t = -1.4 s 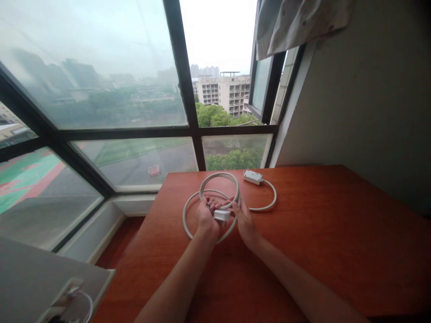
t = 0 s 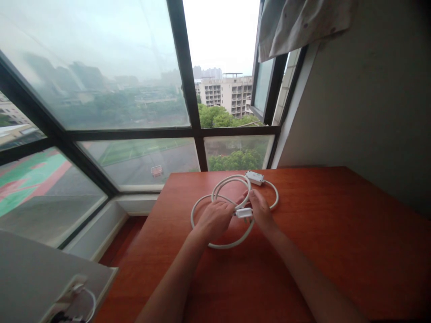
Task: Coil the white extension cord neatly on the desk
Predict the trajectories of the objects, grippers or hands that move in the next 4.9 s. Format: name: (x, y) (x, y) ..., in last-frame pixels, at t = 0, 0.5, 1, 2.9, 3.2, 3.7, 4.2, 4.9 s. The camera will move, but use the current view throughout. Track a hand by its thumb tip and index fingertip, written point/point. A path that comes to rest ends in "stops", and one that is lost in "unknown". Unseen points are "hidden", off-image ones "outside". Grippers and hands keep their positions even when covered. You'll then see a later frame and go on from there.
white extension cord: (233, 206) (236, 210) (237, 206) (237, 205) (238, 198) (222, 197) (212, 182) (228, 192)
left hand: (233, 216)/(235, 216) (234, 215)/(232, 216) (243, 223)/(242, 223) (256, 226)/(255, 232) (237, 203)/(231, 218) (207, 187)/(206, 200) (199, 187)/(198, 200) (202, 190)/(201, 199)
right hand: (249, 192)/(244, 196) (256, 190)/(251, 196) (257, 190)/(253, 194) (263, 191)/(257, 201) (258, 188)/(250, 193) (242, 208)/(243, 207) (253, 194)/(250, 191) (254, 191)/(250, 188)

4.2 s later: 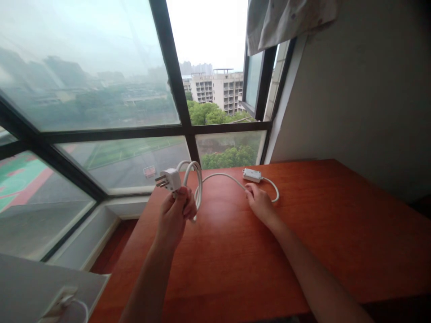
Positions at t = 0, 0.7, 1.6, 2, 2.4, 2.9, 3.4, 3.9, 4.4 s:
white extension cord: (205, 181) (222, 191) (223, 199) (225, 203) (226, 204) (227, 204) (225, 204) (224, 213) (226, 211)
left hand: (190, 188)/(190, 201) (195, 190)/(194, 200) (202, 198)/(204, 205) (202, 199)/(205, 205) (205, 199)/(206, 205) (205, 199)/(204, 207) (201, 198)/(201, 204) (198, 198)/(194, 207) (197, 197)/(195, 208)
right hand: (247, 191)/(244, 188) (248, 188)/(244, 185) (221, 212)/(218, 207) (219, 221)/(210, 218) (217, 225)/(211, 224) (218, 225)/(213, 223) (218, 227)/(211, 223) (254, 195)/(261, 191) (251, 199)/(258, 197)

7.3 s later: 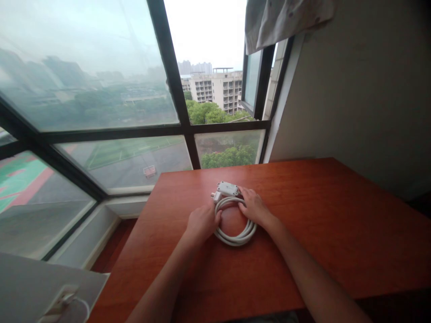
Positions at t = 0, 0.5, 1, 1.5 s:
white extension cord: (235, 217) (235, 217) (238, 214) (263, 199)
left hand: (220, 212)/(215, 210) (220, 220)/(215, 214) (222, 216)/(220, 209) (252, 201)/(249, 193)
right hand: (241, 203)/(238, 188) (244, 204)/(241, 197) (247, 202)/(243, 196) (273, 191)/(270, 186)

